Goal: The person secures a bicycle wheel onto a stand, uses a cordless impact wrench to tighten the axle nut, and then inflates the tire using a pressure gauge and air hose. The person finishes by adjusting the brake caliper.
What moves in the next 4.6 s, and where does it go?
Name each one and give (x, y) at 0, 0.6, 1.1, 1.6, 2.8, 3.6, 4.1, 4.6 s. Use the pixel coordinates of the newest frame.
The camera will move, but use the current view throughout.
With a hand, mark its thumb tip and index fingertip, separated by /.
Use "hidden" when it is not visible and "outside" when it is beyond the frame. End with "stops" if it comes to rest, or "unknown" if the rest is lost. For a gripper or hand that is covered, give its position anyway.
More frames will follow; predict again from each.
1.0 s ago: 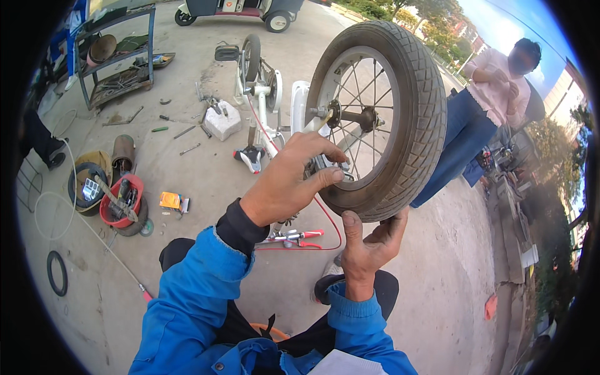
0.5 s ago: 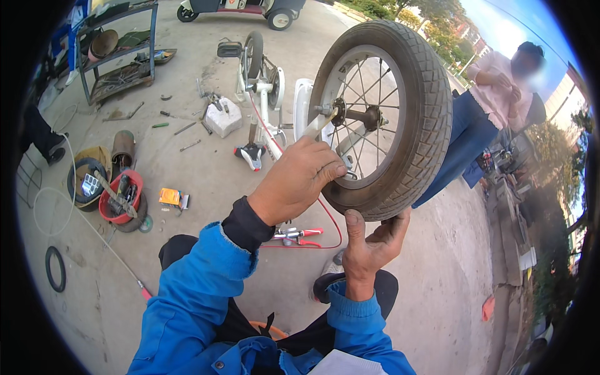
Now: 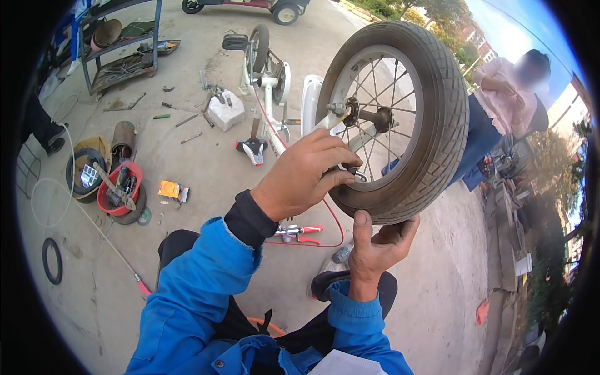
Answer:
small bicycle front wheel with black tire: (391, 122) (391, 121) (389, 121) (389, 121) (390, 122) (390, 121) (384, 121) (369, 119)
left hand: (348, 177)/(352, 166) (337, 149)/(336, 133) (308, 115)/(307, 110) (309, 114)/(309, 111) (341, 173)/(339, 166) (337, 157)/(336, 143) (301, 120)/(300, 109) (313, 115)/(312, 102)
right hand: (353, 213)/(400, 193) (353, 212)/(402, 191) (337, 210)/(366, 194) (352, 212)/(395, 195) (366, 210)/(406, 195) (362, 209)/(402, 193) (357, 216)/(374, 206) (407, 131)/(406, 119)

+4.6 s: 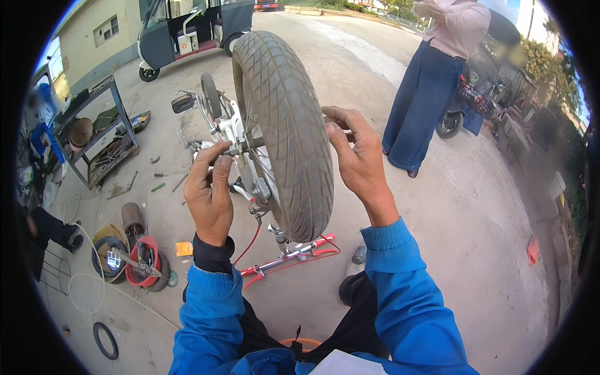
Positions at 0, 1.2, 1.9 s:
small bicycle front wheel with black tire: (281, 136) (220, 158) (276, 139)
left hand: (228, 159)/(226, 146) (190, 204)/(162, 177) (313, 202)/(208, 179)
right hand: (328, 126)/(327, 113) (410, 74)/(386, 63) (375, 162)/(369, 141)

